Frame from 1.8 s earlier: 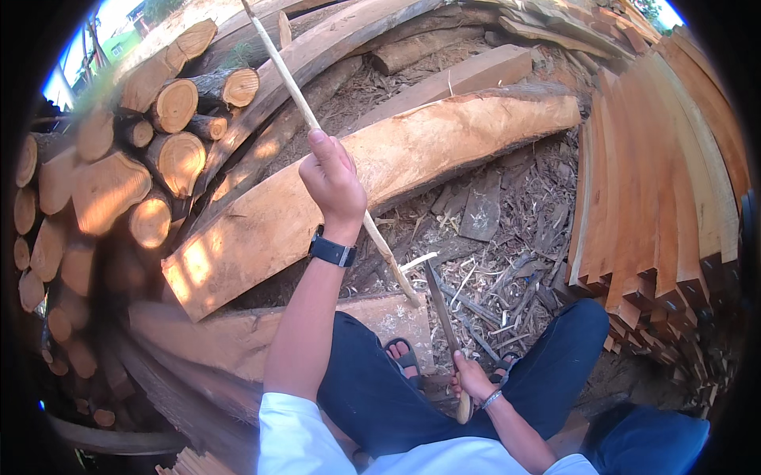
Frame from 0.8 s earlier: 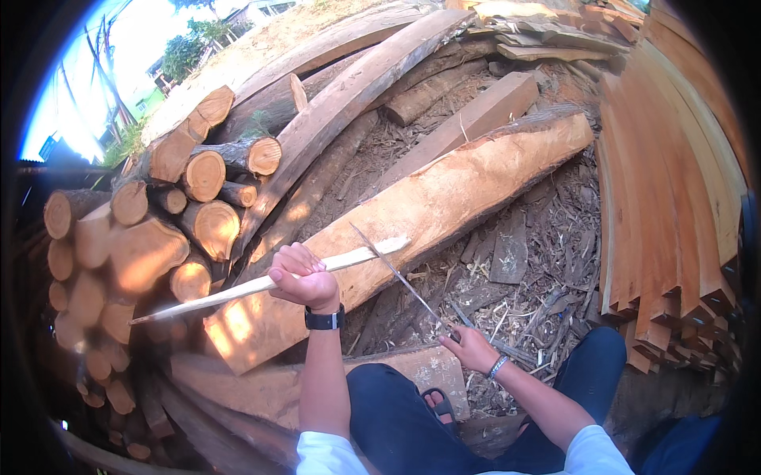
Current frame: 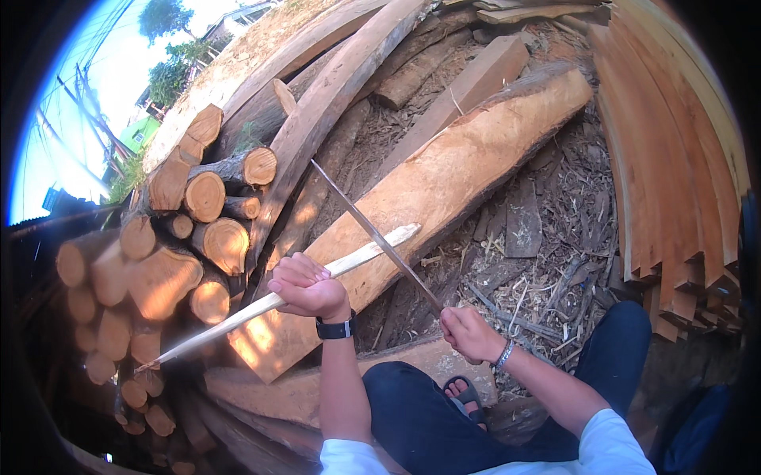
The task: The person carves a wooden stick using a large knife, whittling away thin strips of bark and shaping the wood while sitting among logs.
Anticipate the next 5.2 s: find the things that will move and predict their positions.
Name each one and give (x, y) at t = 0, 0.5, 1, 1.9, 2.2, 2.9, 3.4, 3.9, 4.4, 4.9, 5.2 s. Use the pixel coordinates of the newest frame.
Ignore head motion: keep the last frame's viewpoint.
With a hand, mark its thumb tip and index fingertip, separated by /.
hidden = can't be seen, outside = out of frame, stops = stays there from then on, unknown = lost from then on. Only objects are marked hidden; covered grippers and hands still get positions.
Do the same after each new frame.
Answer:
long peeled wooden stick: (297, 289) (306, 282) (309, 279) (315, 283) (322, 283) (327, 277) (328, 272) (332, 271) (330, 270) (329, 275) (325, 274)
large knife with wooden handle: (396, 258) (431, 242) (442, 249) (381, 270) (397, 266) (409, 268) (393, 268) (422, 268) (424, 273) (391, 265) (398, 266)
left hand: (265, 279)/(304, 286) (266, 281)/(306, 283) (268, 289)/(308, 283) (261, 296)/(307, 290) (262, 294)/(308, 290) (264, 285)/(308, 286) (268, 275)/(312, 279) (281, 269)/(320, 279) (275, 272)/(317, 275) (273, 283)/(315, 283) (271, 279)/(314, 282)
right hand: (440, 312)/(449, 335) (458, 285)/(463, 316) (467, 286)/(471, 313) (430, 313)/(444, 330) (429, 306)/(441, 326) (431, 303)/(442, 323) (430, 305)/(443, 323) (443, 299)/(453, 317) (446, 304)/(456, 326) (433, 305)/(443, 328) (430, 307)/(439, 330)

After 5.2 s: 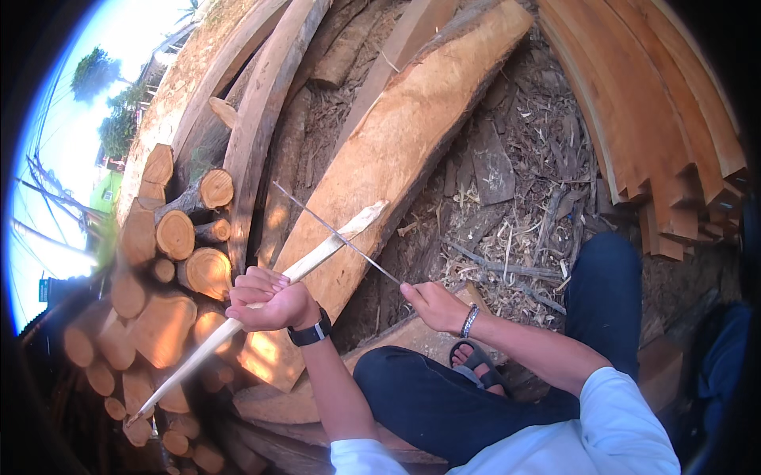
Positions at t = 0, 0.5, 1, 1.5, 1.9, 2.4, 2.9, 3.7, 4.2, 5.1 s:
long peeled wooden stick: (271, 290) (275, 286) (273, 287) (278, 288) (271, 300) (246, 210) (261, 202) (240, 211) (265, 328) (293, 328)
large knife with wooden handle: (360, 252) (381, 249) (358, 253) (382, 249) (376, 247) (377, 232) (386, 227) (375, 228) (352, 264) (350, 269)
left hand: (221, 312)/(265, 300) (224, 312)/(269, 297) (221, 308)/(264, 298) (227, 310)/(272, 299) (248, 296)/(290, 282) (240, 228)/(279, 220) (244, 222)/(289, 214) (231, 235)/(277, 220) (247, 360)/(279, 317) (272, 377)/(299, 326)
right hand: (403, 285)/(422, 305) (411, 278)/(429, 303) (406, 285)/(423, 305) (412, 277)/(433, 296) (411, 279)/(430, 298) (413, 267)/(428, 294) (425, 256)/(443, 289) (415, 259)/(432, 293) (400, 294)/(424, 307) (405, 291)/(428, 308)

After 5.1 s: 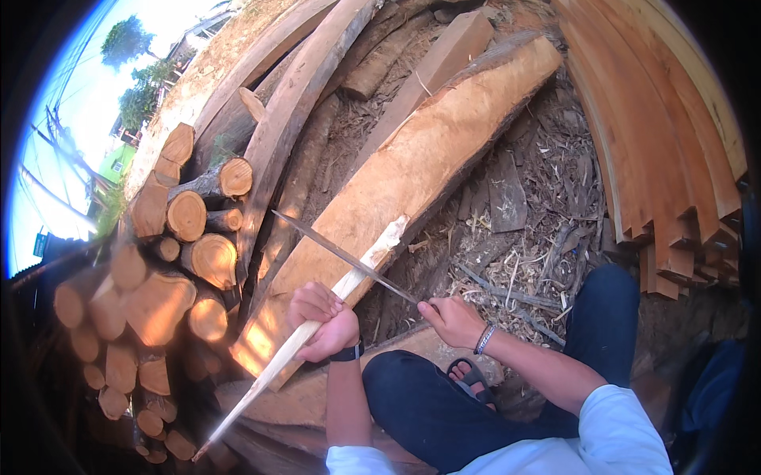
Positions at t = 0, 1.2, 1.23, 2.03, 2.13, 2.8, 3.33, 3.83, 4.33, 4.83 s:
long peeled wooden stick: (319, 318) (324, 310) (324, 310) (310, 287) (303, 286) (294, 252) (304, 255) (317, 266) stops
large knife with wooden handle: (371, 273) (408, 259) (407, 262) (402, 264) (409, 262) (401, 257) (396, 258) (404, 255) (374, 258) (406, 257)
left hand: (292, 364)/(322, 318) (292, 362)/(320, 317) (291, 362)/(320, 317) (268, 327)/(307, 289) (263, 318)/(304, 282) (244, 275)/(291, 252) (245, 284)/(290, 257) (263, 302)/(303, 271) (263, 304)/(303, 273) (268, 300)/(309, 272)
right hand: (421, 301)/(439, 320) (433, 294)/(449, 312) (433, 295)/(448, 313) (435, 296)/(444, 315) (435, 294)/(445, 314) (433, 290)/(444, 312) (429, 290)/(442, 313) (426, 286)/(441, 306) (418, 287)/(432, 306) (431, 285)/(443, 305)

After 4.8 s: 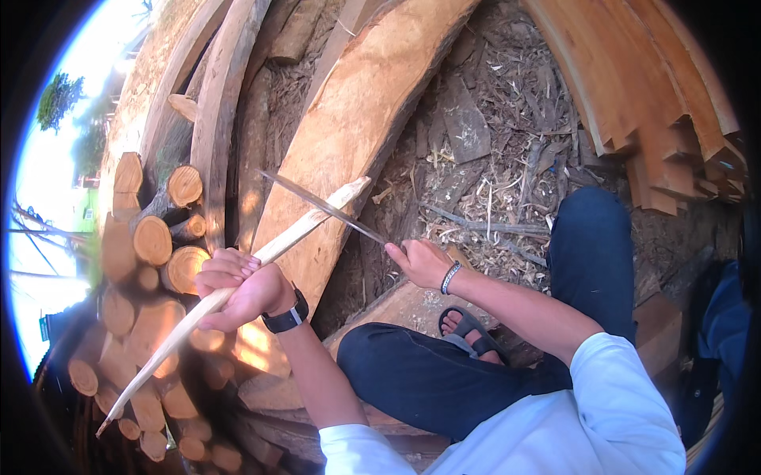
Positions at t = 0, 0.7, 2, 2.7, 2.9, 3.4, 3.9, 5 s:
long peeled wooden stick: (235, 280) (230, 282) (232, 284) (232, 270) (231, 263) (115, 329) (163, 257) (312, 338)
large knife with wooden handle: (352, 222) (347, 223) (377, 165) (416, 211) (420, 212) (432, 187) (419, 189) (357, 248)
left hand: (195, 331)/(232, 285) (198, 316)/(236, 277) (166, 286)/(215, 282) (199, 272)/(241, 260) (201, 263)/(232, 244) (98, 355)/(131, 310) (149, 278)/(193, 241) (300, 337)/(310, 321)
right hand: (385, 246)/(407, 262) (388, 245)/(417, 258) (406, 235)/(434, 233) (442, 248)/(460, 256) (445, 246)/(461, 249) (457, 230)/(477, 230) (450, 233)/(470, 228) (410, 264)/(431, 259)

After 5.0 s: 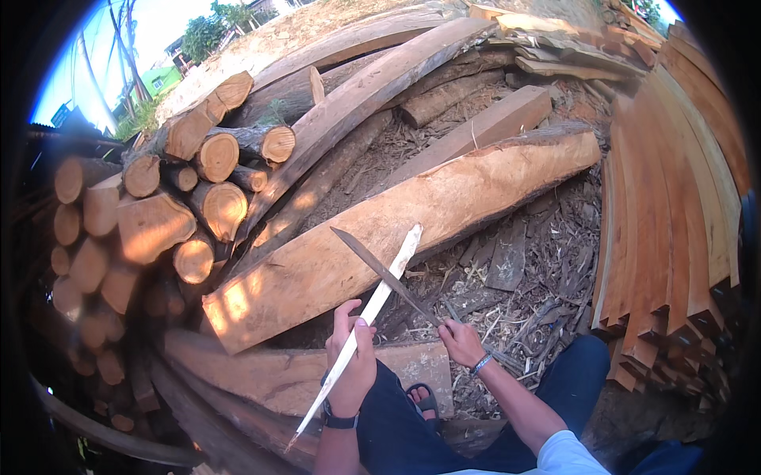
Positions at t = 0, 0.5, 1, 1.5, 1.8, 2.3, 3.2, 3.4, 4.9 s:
long peeled wooden stick: (363, 325) (356, 327) (356, 322) (358, 168) (368, 160) (341, 308) (351, 306) (327, 279) (339, 392)
large knife with wooden handle: (404, 292) (400, 293) (403, 295) (444, 268) (455, 256) (414, 277) (416, 261) (420, 262) (410, 366)
left hand: (358, 318)/(367, 313) (347, 333)/(361, 354) (339, 330)/(351, 362) (366, 177)/(360, 201) (376, 168)/(368, 191) (353, 286)/(353, 311) (344, 305)/(349, 318) (335, 255)/(343, 238) (289, 423)/(336, 391)
right hand: (437, 327)/(448, 334) (432, 321)/(440, 332) (436, 319)/(447, 334) (464, 294)/(462, 325) (472, 287)/(465, 317) (442, 315)/(446, 334) (443, 302)/(444, 323) (444, 302)/(445, 330) (446, 422)/(445, 447)

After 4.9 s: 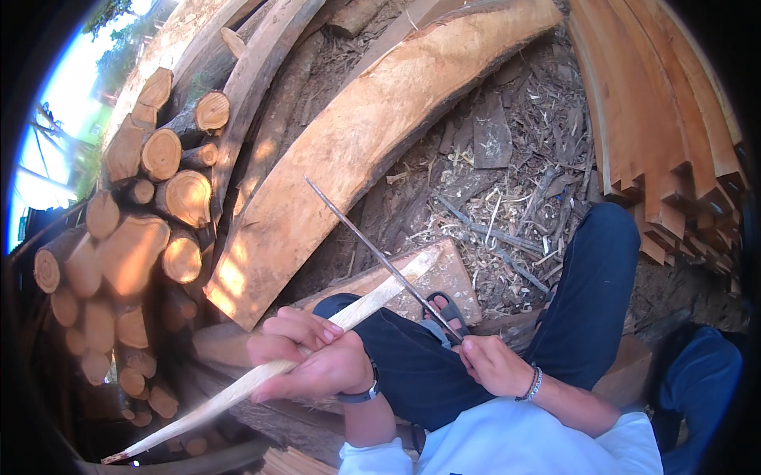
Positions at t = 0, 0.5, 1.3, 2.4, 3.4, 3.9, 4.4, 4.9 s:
long peeled wooden stick: (297, 351) (293, 350) (343, 350) (354, 349) (356, 351) stops
large knife with wooden handle: (404, 283) (402, 297) (393, 313) (399, 311) (373, 326) (401, 307) (375, 317) (376, 315)
left hand: (247, 408)/(298, 350) (247, 407)/(298, 352) (268, 443)/(302, 380) (266, 446)/(304, 396) (273, 452)/(308, 401) (269, 450)/(305, 401) (276, 454)/(312, 402) (277, 455)/(312, 406)
right hand: (464, 340)/(472, 368) (464, 347)/(475, 368) (454, 358)/(470, 371) (453, 357)/(467, 369) (444, 368)/(464, 379) (455, 355)/(467, 370) (448, 363)/(462, 374) (448, 360)/(466, 372)

